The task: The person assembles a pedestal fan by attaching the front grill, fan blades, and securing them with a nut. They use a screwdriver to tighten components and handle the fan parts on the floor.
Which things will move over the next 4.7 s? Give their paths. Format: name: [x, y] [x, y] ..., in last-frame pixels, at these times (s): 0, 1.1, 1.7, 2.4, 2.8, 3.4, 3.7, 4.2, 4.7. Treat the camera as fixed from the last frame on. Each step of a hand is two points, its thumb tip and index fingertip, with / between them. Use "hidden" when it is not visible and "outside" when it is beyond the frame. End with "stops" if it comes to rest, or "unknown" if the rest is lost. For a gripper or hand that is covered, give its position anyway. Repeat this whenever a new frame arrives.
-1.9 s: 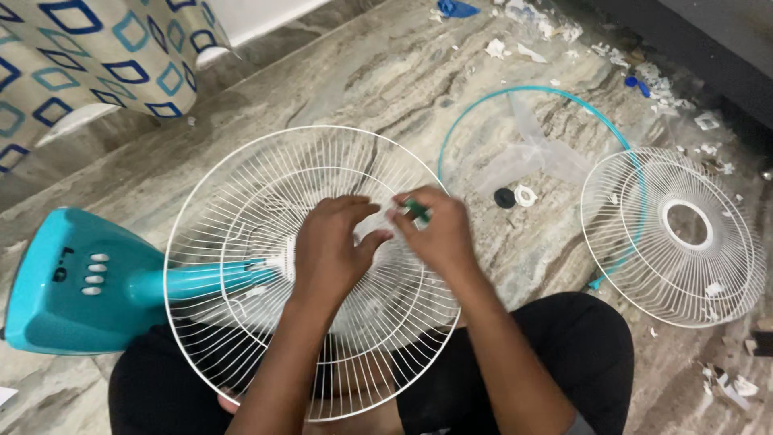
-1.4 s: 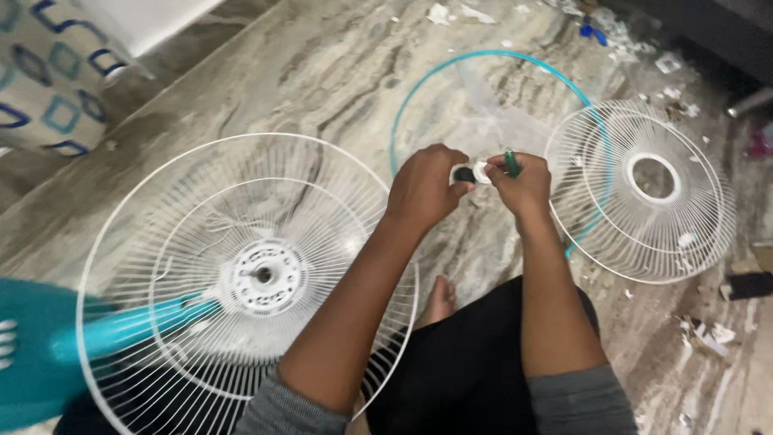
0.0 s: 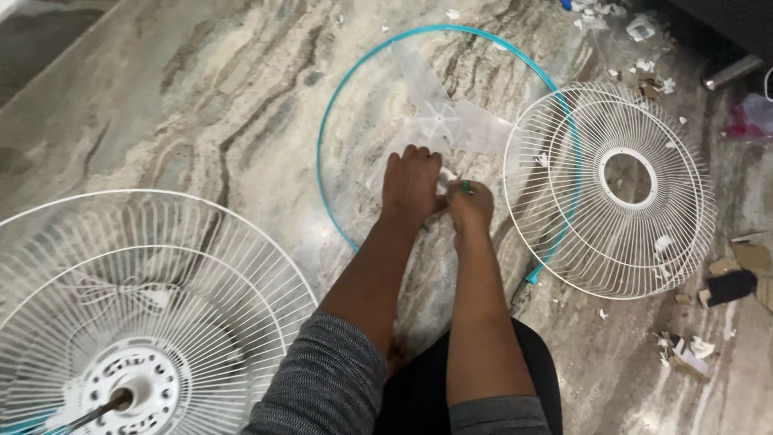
green-handled screwdriver: [466, 187] [221, 380] [204, 386] [196, 392] [194, 411] [188, 403] [180, 411] [187, 405] [191, 401]
white plastic lock nut: [444, 180] outside outside [132, 432] [128, 434] outside outside stops
left hand: [446, 201]/[435, 171] outside outside/[104, 434] outside/[109, 422] outside/[116, 412] outside/[78, 410] outside/[72, 420] outside/[63, 424] outside/[51, 431]
right hand: [451, 187]/[456, 181] [171, 399]/[168, 366] [166, 402]/[174, 380] [167, 403]/[174, 384] [163, 422]/[187, 410] [184, 412]/[143, 383] [177, 418]/[134, 393] [188, 411]/[145, 392] [193, 406]/[149, 385]

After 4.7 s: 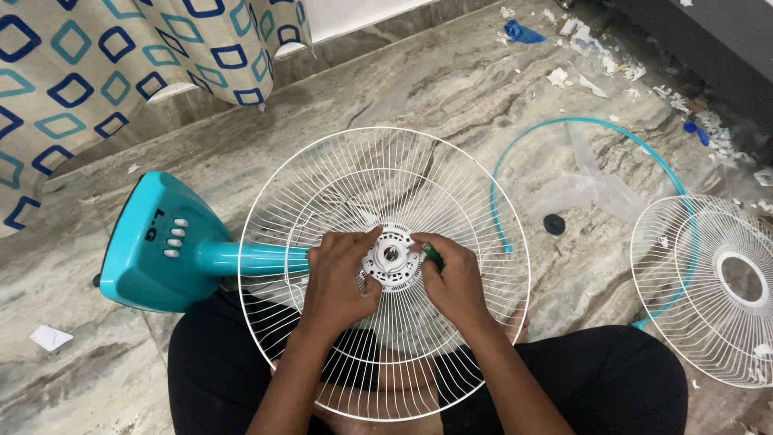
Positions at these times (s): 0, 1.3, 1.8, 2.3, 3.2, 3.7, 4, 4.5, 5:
green-handled screwdriver: [432, 255] [434, 258] [429, 262] [418, 254] [416, 258] stops
left hand: [366, 281]/[379, 226] [376, 282]/[380, 227] [381, 267]/[384, 229] [383, 273]/[375, 239] [391, 275]/[370, 222] [395, 279]/[367, 237] [376, 271]/[378, 228] [373, 270]/[366, 237] [388, 280]/[377, 228]
right hand: [430, 260]/[414, 234] [428, 262]/[414, 239] [419, 264]/[410, 244] [400, 266]/[396, 228] [403, 264]/[397, 235] [394, 271]/[394, 238] [392, 276]/[399, 249] [396, 271]/[397, 231] [392, 273]/[400, 243]

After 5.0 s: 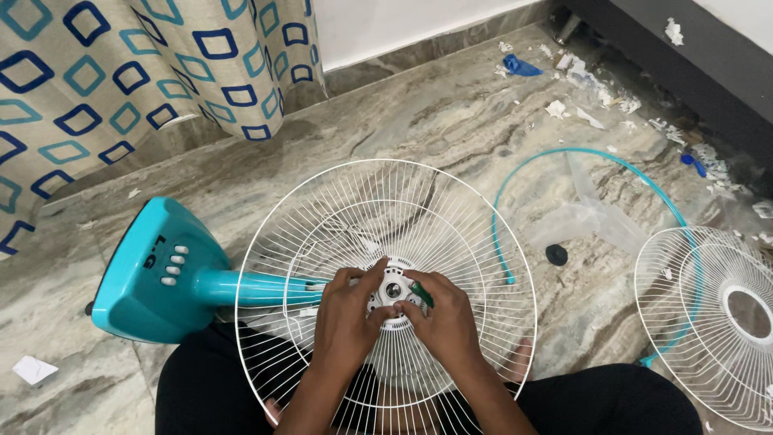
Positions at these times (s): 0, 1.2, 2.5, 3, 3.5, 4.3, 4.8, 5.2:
green-handled screwdriver: [420, 292] [418, 287] [421, 306] [420, 293] [413, 284] [410, 282] [416, 291] [411, 313]
left hand: [393, 313]/[382, 260] [382, 309]/[361, 274] [373, 316]/[384, 259] [371, 289]/[380, 252] [385, 310]/[370, 282] [405, 317]/[368, 272] [377, 312]/[378, 263] [371, 313]/[384, 265]
right hand: [397, 305]/[406, 275] [404, 305]/[399, 252] [400, 308]/[413, 272] [407, 313]/[405, 269] [408, 301]/[389, 270] [401, 301]/[397, 278] [393, 300]/[414, 271] [389, 304]/[409, 292]

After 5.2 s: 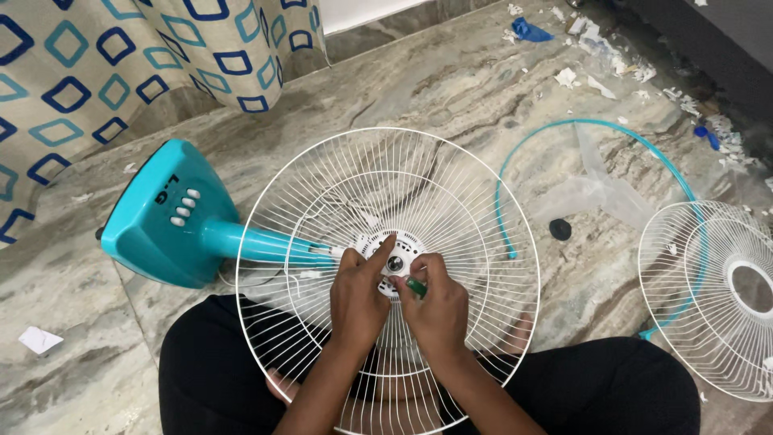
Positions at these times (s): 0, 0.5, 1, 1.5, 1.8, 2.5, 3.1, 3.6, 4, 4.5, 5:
green-handled screwdriver: [415, 288] [412, 258] [414, 259] [421, 263] [418, 259] [438, 254] [444, 260] [439, 257] [440, 256] [440, 250] [433, 257]
teal fan body with white rear grill: [297, 250] [299, 247] [300, 252] [294, 250] [295, 250] [302, 255] [301, 252] [307, 242] [307, 238] [312, 236] [307, 244]
left hand: [374, 287]/[388, 239] [377, 278]/[379, 247] [375, 268]/[371, 257] [392, 287]/[372, 267] [392, 289]/[379, 257] [408, 302]/[379, 241] [383, 287]/[388, 233] [392, 279]/[381, 228] [384, 275]/[388, 227] [382, 272]/[399, 227] [397, 279]/[390, 235]
right hand: [393, 278]/[413, 266] [406, 279]/[383, 239] [394, 288]/[400, 235] [399, 288]/[396, 247] [397, 286]/[403, 246] [407, 278]/[413, 252] [416, 270]/[420, 264] [411, 268]/[406, 246] [416, 262]/[409, 251] [417, 253]/[413, 240] [414, 256]/[420, 226]

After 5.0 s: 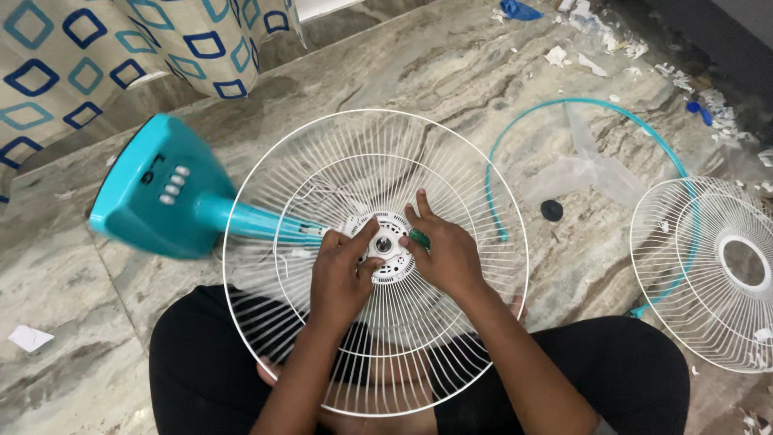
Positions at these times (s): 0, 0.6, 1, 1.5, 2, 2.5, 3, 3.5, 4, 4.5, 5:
green-handled screwdriver: [419, 239] [416, 239] [416, 250] [415, 255] [422, 235] [479, 228] [533, 230] [488, 234] [483, 237] [558, 207] [620, 188]
teal fan body with white rear grill: [286, 230] [277, 243] stops
left hand: [383, 263]/[374, 218] [372, 265]/[372, 207] [374, 262]/[363, 198] [369, 259]/[383, 220] [388, 246]/[376, 235] [445, 237]/[438, 227] [387, 218]/[371, 217] [367, 234]/[375, 223] [390, 242]/[381, 228] [505, 207]/[497, 184] [595, 166]/[582, 144]
right hand: [400, 239]/[405, 209] [398, 266]/[389, 229] [395, 265]/[387, 243] [396, 263]/[392, 250] [404, 238]/[413, 234] [465, 220]/[466, 226] [514, 227]/[515, 224] [470, 234]/[470, 231] [469, 237]/[467, 232] [571, 185]/[545, 201] [613, 173]/[607, 179]

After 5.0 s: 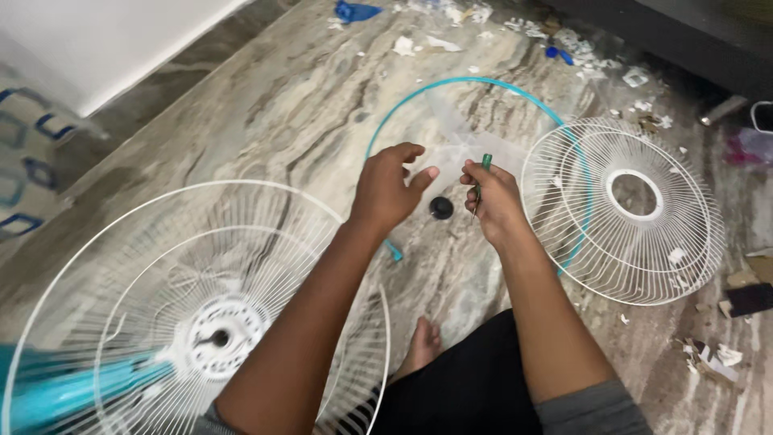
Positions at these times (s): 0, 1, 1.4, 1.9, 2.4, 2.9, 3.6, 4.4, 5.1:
green-handled screwdriver: [482, 176] [482, 176] [486, 166] [453, 191] [368, 304] [285, 321] [285, 298] [281, 287] [284, 295]
translucent three-blade fan rotor: [463, 147] [457, 151] [460, 137] [398, 141] [271, 270] [215, 378] [202, 363] [221, 334] [219, 346]
left hand: [437, 172]/[420, 151] [440, 167]/[423, 171] [443, 160]/[434, 151] [299, 115]/[287, 116] [115, 281]/[86, 236] [17, 402]/outside [189, 428]/[159, 331] [155, 402]/[190, 390] [198, 376]/[145, 401]
right hand: [470, 164]/[468, 171] [462, 164]/[472, 166] [466, 160]/[465, 157] [430, 192]/[420, 178] [345, 269]/[337, 240] [248, 331]/[256, 323] [253, 307]/[257, 301] [249, 297]/[252, 293] [255, 306]/[263, 303]

